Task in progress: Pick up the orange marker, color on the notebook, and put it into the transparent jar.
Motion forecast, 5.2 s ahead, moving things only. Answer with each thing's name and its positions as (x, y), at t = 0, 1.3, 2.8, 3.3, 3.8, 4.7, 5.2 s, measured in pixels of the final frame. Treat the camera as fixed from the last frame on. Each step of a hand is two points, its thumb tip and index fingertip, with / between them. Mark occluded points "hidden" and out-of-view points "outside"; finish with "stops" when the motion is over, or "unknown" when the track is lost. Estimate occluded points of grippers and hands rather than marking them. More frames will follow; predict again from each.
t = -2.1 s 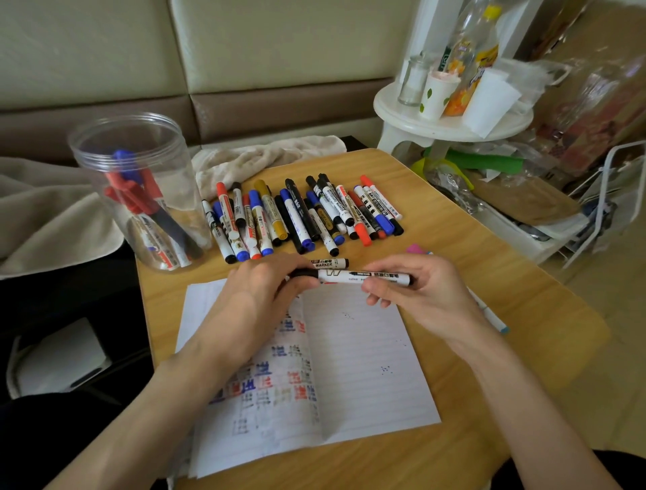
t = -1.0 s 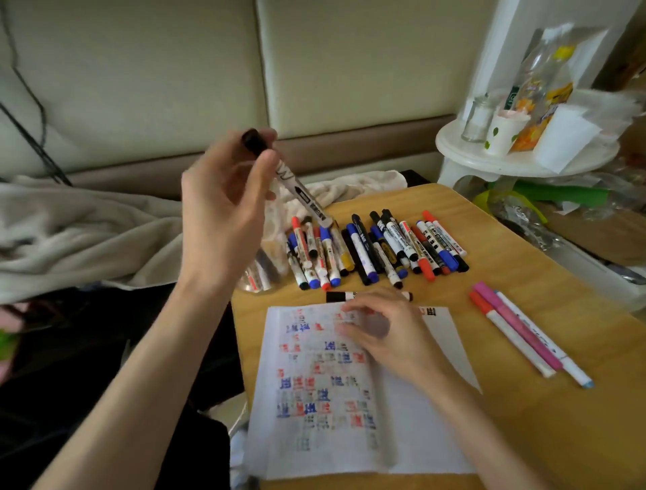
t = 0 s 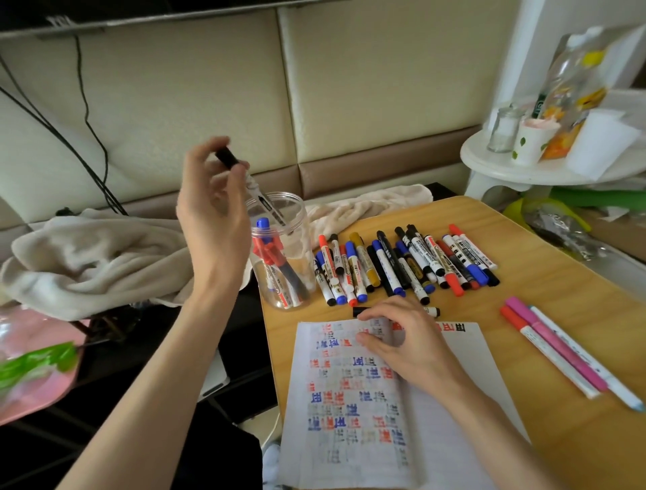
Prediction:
black-capped white marker: (252, 189) (292, 263) stops
orange marker with white barrel: (443, 264) (443, 263) (494, 314) (532, 306) (522, 309) stops
orange marker cap: (454, 285) (454, 284) (433, 337) (412, 346) stops
left hand: (237, 167)/(225, 144) (387, 309)/(400, 291) (424, 322)/(429, 342) (423, 350)/(424, 339) (423, 353)/(421, 344) stops
right hand: (357, 340)/(358, 318) (447, 286)/(462, 276) (485, 306)/(476, 314) (519, 296)/(513, 307) (494, 306)/(499, 304) stops

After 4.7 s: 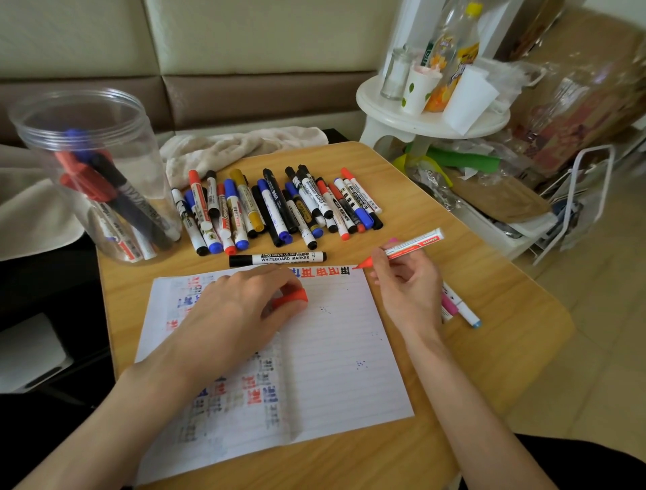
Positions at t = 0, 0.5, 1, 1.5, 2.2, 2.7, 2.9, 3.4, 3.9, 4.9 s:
orange marker with white barrel: (400, 249) (401, 249) (405, 250) (399, 249) (400, 249) (403, 249) (402, 250) (400, 246) (365, 251) (314, 269)
orange marker cap: (291, 298) (291, 299) (292, 298) (291, 298) (291, 298) (291, 298) (291, 298) (291, 285) (291, 283) (273, 265)
left hand: (307, 302)/(305, 292) (308, 302)/(307, 291) (308, 302)/(306, 293) (306, 302)/(306, 292) (306, 302)/(306, 292) (307, 301)/(306, 293) (307, 301)/(306, 292) (305, 288)/(307, 270) (303, 290)/(299, 272) (287, 267)/(290, 258)
right hand: (376, 248)/(382, 248) (376, 250)/(383, 248) (377, 251)/(385, 247) (373, 249)/(377, 247) (375, 249)/(379, 246) (378, 250)/(383, 246) (376, 252)/(381, 250) (371, 252)/(372, 244) (338, 259)/(336, 255) (331, 274)/(323, 255)

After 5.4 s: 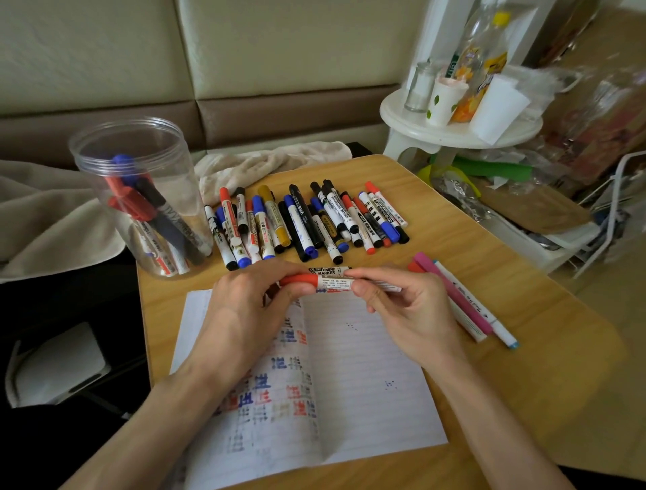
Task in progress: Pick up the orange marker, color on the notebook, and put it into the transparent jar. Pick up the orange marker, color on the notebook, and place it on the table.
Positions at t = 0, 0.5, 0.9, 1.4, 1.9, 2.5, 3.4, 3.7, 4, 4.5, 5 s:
orange marker with white barrel: (341, 285) (336, 283) (277, 219) (60, 24) (99, 130) (135, 227) hidden hidden hidden hidden hidden
orange marker cap: (300, 281) (296, 278) (245, 188) outside (58, 88) (121, 201) hidden hidden hidden hidden hidden
orange whiteboard marker with orange label: (387, 204) (387, 204) (387, 204) (387, 204) (387, 204) (387, 204) (387, 204) (384, 202) (405, 199) (367, 253) (394, 281)
orange marker cap: (370, 188) (370, 188) (370, 188) (370, 188) (370, 188) (370, 188) (370, 188) (370, 188) (380, 193) (326, 257) (343, 290)
left hand: (313, 283)/(316, 271) (314, 283)/(318, 271) (263, 201)/(263, 192) outside (130, 125)/(120, 103) (277, 260)/(288, 239) (310, 245)/(322, 235) (307, 249)/(321, 239) (310, 250)/(325, 240) (337, 264)/(336, 230) (343, 291)/(346, 297)
right hand: (354, 287)/(348, 267) (350, 288)/(344, 270) (311, 283)/(320, 244) (264, 307)/(260, 278) (260, 312)/(252, 284) (309, 275)/(305, 258) (405, 212)/(413, 207) (402, 214)/(404, 220) (420, 203)/(424, 202) (416, 246)/(415, 238) (370, 277)/(358, 287)

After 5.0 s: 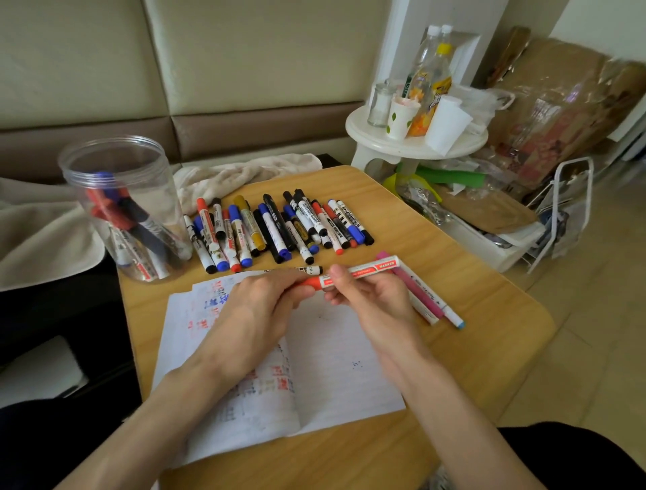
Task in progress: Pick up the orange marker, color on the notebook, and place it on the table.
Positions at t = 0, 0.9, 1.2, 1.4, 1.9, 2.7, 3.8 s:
orange whiteboard marker with orange label: (353, 272) (314, 267) (316, 271) (322, 268) (374, 259) (292, 260) (292, 263)
orange marker cap: (312, 283) (279, 285) (281, 289) (286, 283) (271, 319) (249, 320) (250, 320)
left hand: (311, 283)/(315, 289) (300, 291)/(302, 281) (306, 296)/(303, 288) (300, 286)/(300, 296) (289, 329)/(292, 315) (280, 332)/(289, 323) (279, 334)/(289, 326)
right hand: (334, 270)/(326, 280) (315, 271)/(306, 272) (310, 272)/(304, 283) (315, 271)/(311, 276) (366, 251)/(363, 260) (294, 271)/(300, 269) (292, 277)/(298, 272)

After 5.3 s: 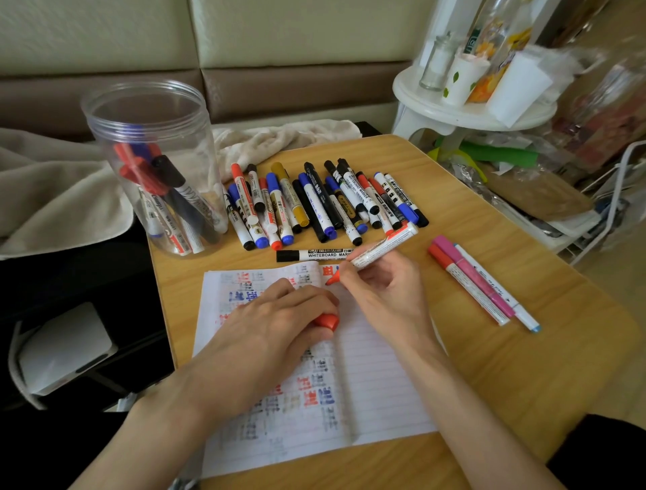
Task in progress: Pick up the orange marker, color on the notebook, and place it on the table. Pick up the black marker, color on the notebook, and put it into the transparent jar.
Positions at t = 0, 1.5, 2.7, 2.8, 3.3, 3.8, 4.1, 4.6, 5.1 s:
orange whiteboard marker with orange label: (373, 254) (378, 254) (495, 251) (505, 254) (492, 260) (497, 266) (531, 273) (521, 300) (547, 296)
orange marker cap: (325, 321) (326, 321) (333, 288) (338, 287) (337, 275) (337, 274) (338, 269) (357, 267) (437, 262)
left hand: (336, 328)/(342, 319) (336, 329)/(343, 316) (355, 304)/(352, 276) (365, 304)/(355, 271) (365, 285)/(356, 267) (353, 281)/(357, 266) (363, 280)/(362, 264) (366, 285)/(372, 243) (363, 283)/(370, 255)
right hand: (340, 265)/(347, 257) (342, 266)/(347, 258) (380, 260)/(380, 258) (377, 264)/(379, 259) (386, 260)/(367, 281) (385, 271)/(367, 270) (382, 281)/(371, 269) (397, 297)/(397, 285) (454, 294)/(468, 278)

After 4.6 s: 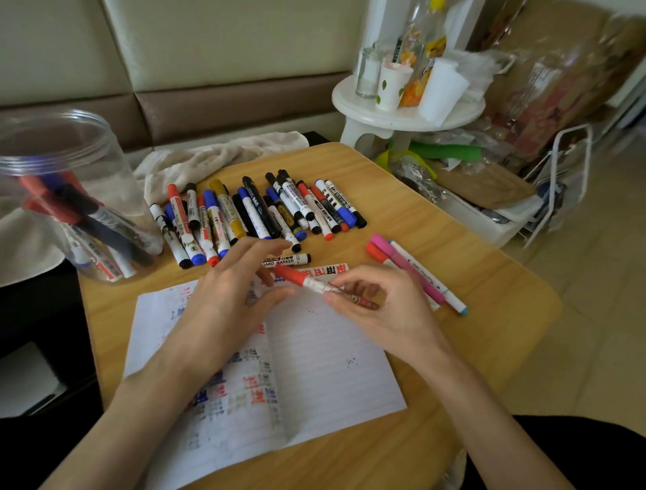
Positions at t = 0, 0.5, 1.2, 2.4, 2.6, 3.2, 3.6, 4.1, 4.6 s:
orange whiteboard marker with orange label: (325, 288) (404, 281) (370, 287) stops
orange marker cap: (290, 274) (373, 260) (372, 259) hidden hidden hidden hidden hidden hidden
black whiteboard marker with white barrel: (297, 197) (297, 197) (297, 197) (323, 248) (328, 261) (344, 262) (333, 261) (327, 263) (336, 262)
left hand: (292, 290)/(296, 248) (290, 288)/(297, 260) (267, 263)/(274, 246) (277, 262)/(279, 228) (302, 282)/(303, 276) (299, 279)/(298, 293) (290, 282)/(292, 301) (288, 283)/(291, 282) (288, 283)/(283, 314)
right hand: (326, 298)/(327, 286) (389, 289)/(400, 272) (344, 205)/(355, 192) (354, 232)/(354, 229) (352, 245)/(351, 253) (340, 255)/(331, 269) (325, 259)/(320, 264) (312, 258)/(306, 273) (317, 266)/(312, 265)

